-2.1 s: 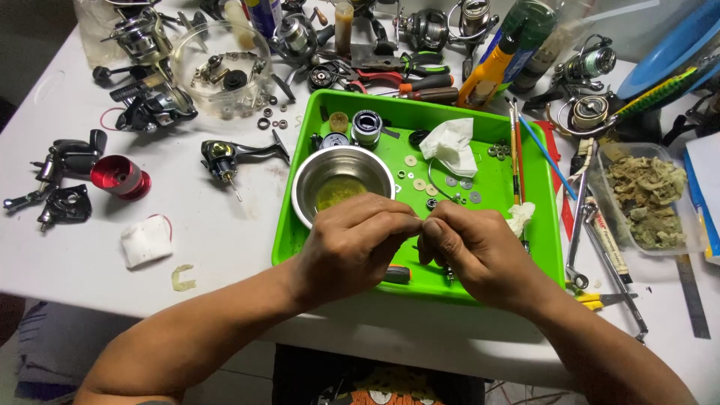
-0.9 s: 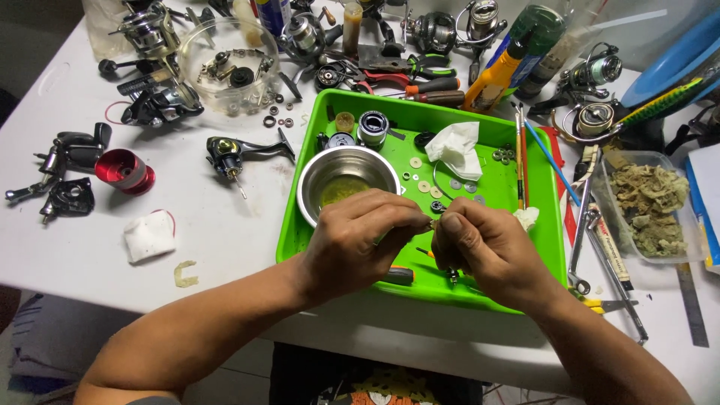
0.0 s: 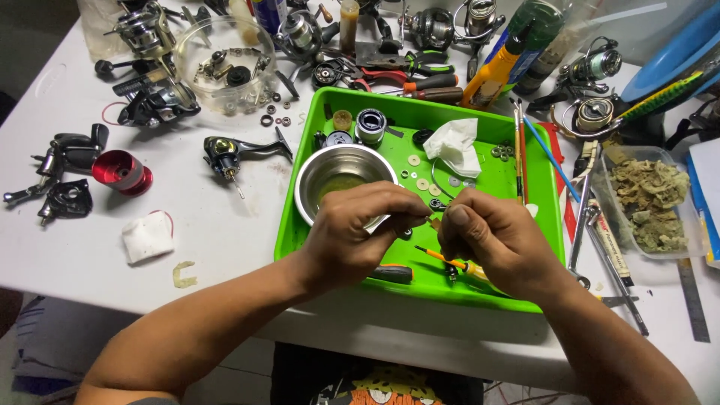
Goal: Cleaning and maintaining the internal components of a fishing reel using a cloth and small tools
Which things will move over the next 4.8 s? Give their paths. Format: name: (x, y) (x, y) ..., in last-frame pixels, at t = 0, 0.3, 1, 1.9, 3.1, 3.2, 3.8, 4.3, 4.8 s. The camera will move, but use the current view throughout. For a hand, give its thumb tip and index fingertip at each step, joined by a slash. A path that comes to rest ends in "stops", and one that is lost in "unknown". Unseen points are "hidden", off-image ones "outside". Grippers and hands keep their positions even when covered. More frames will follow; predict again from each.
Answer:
tiny metal reel part: (430, 218) (432, 220) (431, 221) hidden (431, 226) (431, 225) (426, 214) (421, 204) (431, 222)
left hand: (419, 216)/(427, 212) (420, 220)/(428, 216) (424, 222)/(432, 212) (427, 226)/(425, 225) (425, 225)/(425, 224) (424, 223)/(421, 223) (427, 226)/(425, 225) (414, 207)/(418, 200) (428, 230)/(434, 218)
right hand: (456, 208)/(444, 241) (437, 219)/(430, 244) (440, 218)/(427, 245) (437, 221)/(428, 254) (440, 222)/(433, 254) (446, 219)/(439, 251) (437, 220)/(428, 253) (451, 206)/(436, 244) (440, 221)/(427, 248)

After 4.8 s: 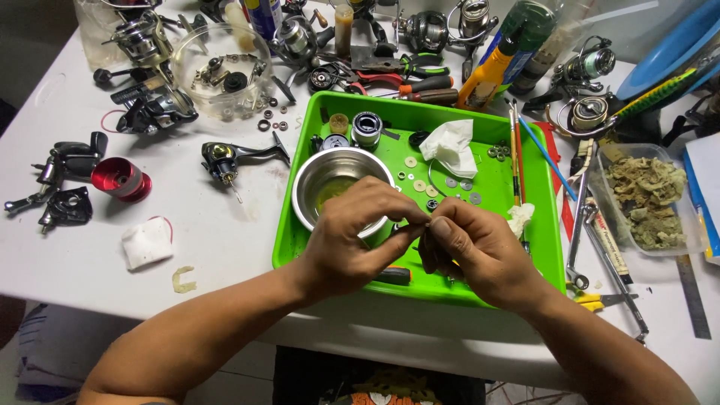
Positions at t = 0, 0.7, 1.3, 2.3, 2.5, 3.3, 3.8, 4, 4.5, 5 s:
tiny metal reel part: (428, 223) (428, 223) (427, 223) hidden hidden (424, 215) (422, 211) (421, 209) (419, 205) (422, 221)
left hand: (424, 231)/(430, 218) (416, 224)/(423, 229) (414, 222)/(422, 225) (414, 224)/(419, 229) (416, 223)/(423, 229) (416, 217)/(421, 215) (415, 223)/(422, 223) (415, 223)/(419, 224) (410, 210)/(412, 205) (420, 227)/(423, 214)
right hand: (436, 221)/(424, 248) (433, 225)/(427, 252) (437, 221)/(428, 248) (430, 224)/(424, 248) (432, 221)/(425, 250) (447, 212)/(434, 240) (427, 215)/(421, 249) (424, 216)/(417, 248) (433, 213)/(420, 237) (433, 220)/(428, 232)

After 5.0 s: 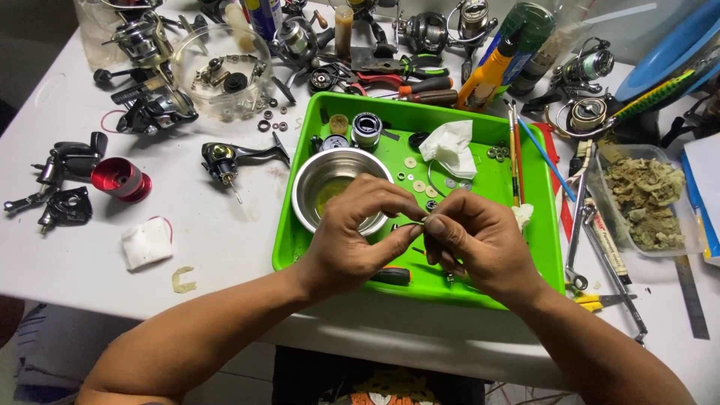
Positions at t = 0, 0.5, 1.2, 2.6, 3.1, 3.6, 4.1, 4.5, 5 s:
tiny metal reel part: (422, 222) (423, 214) (425, 235) (414, 218) (431, 227) (427, 238) (430, 247) stops
left hand: (420, 227)/(423, 214) (414, 219)/(417, 207) (420, 236)/(428, 235) (409, 221)/(404, 210) (419, 233)/(421, 220) (424, 238)/(422, 235) (419, 244)/(423, 246) stops
right hand: (433, 220)/(428, 232) (447, 217)/(437, 215) (433, 240)/(431, 223) (439, 230)/(435, 206) (441, 234)/(445, 226) (432, 245)/(436, 233) (435, 256)/(435, 242) (436, 256)/(440, 248) (430, 257)/(427, 245)

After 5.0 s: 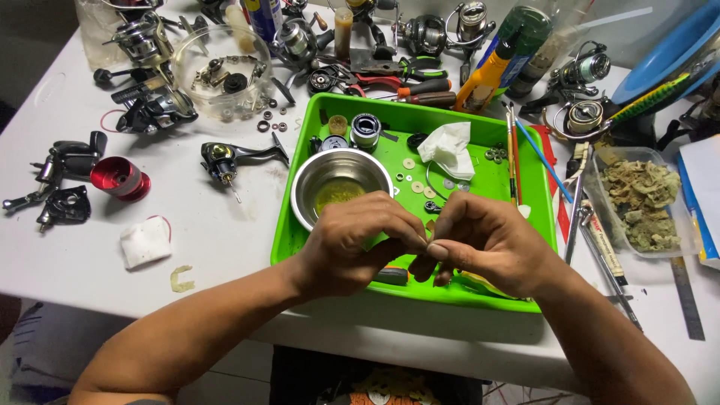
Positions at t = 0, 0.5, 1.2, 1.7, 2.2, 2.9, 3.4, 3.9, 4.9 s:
tiny metal reel part: (428, 247) (427, 239) (424, 261) (423, 260) (424, 261) (422, 266) (419, 264) stops
left hand: (422, 244)/(422, 250) (419, 239)/(422, 228) (421, 262)/(423, 256) (421, 258)/(423, 253) (422, 262)/(423, 254) stops

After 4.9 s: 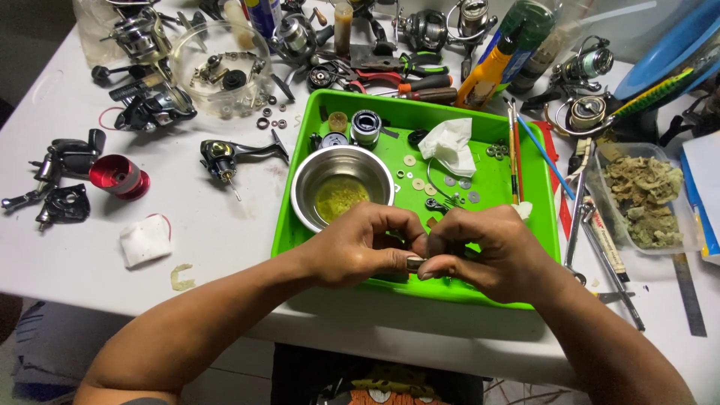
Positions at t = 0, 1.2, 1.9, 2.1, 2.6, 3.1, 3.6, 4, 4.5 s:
right hand: (423, 264)/(429, 254) (430, 264)/(437, 254) (428, 267)/(435, 254) (423, 273)/(431, 259) (438, 257)/(443, 249) (428, 272)/(440, 258) (428, 273)/(439, 257) (440, 259)/(446, 252) (425, 265)/(424, 258)

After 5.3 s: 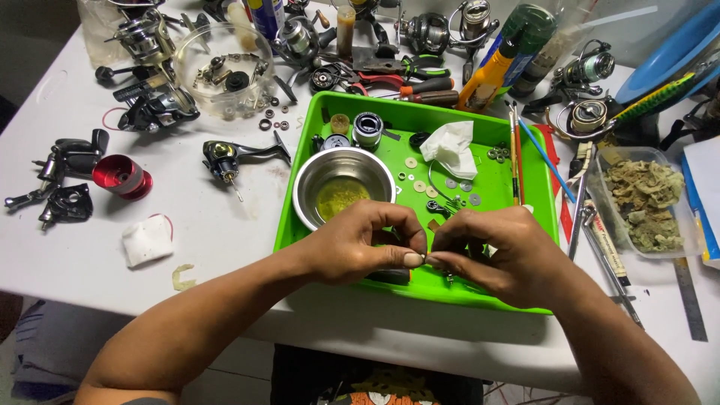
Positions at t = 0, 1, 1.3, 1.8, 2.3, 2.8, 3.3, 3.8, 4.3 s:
tiny metal reel part: (424, 259) (424, 265) (423, 264) (408, 235) hidden hidden hidden hidden hidden
left hand: (424, 261)/(422, 252) (422, 267)/(424, 259) (423, 268)/(424, 260) (408, 241)/(413, 235) (344, 184)/(345, 176) (330, 179)/(328, 186) (328, 182)/(325, 186) (333, 190)/(328, 188) (333, 191)/(322, 199)
right hand: (434, 257)/(432, 249) (431, 262)/(430, 258) (429, 264)/(427, 258) (454, 212)/(451, 205) (445, 201)/(445, 193) (369, 190)/(363, 185) (353, 187)/(365, 189) (363, 185)/(364, 180) (475, 219)/(469, 204)

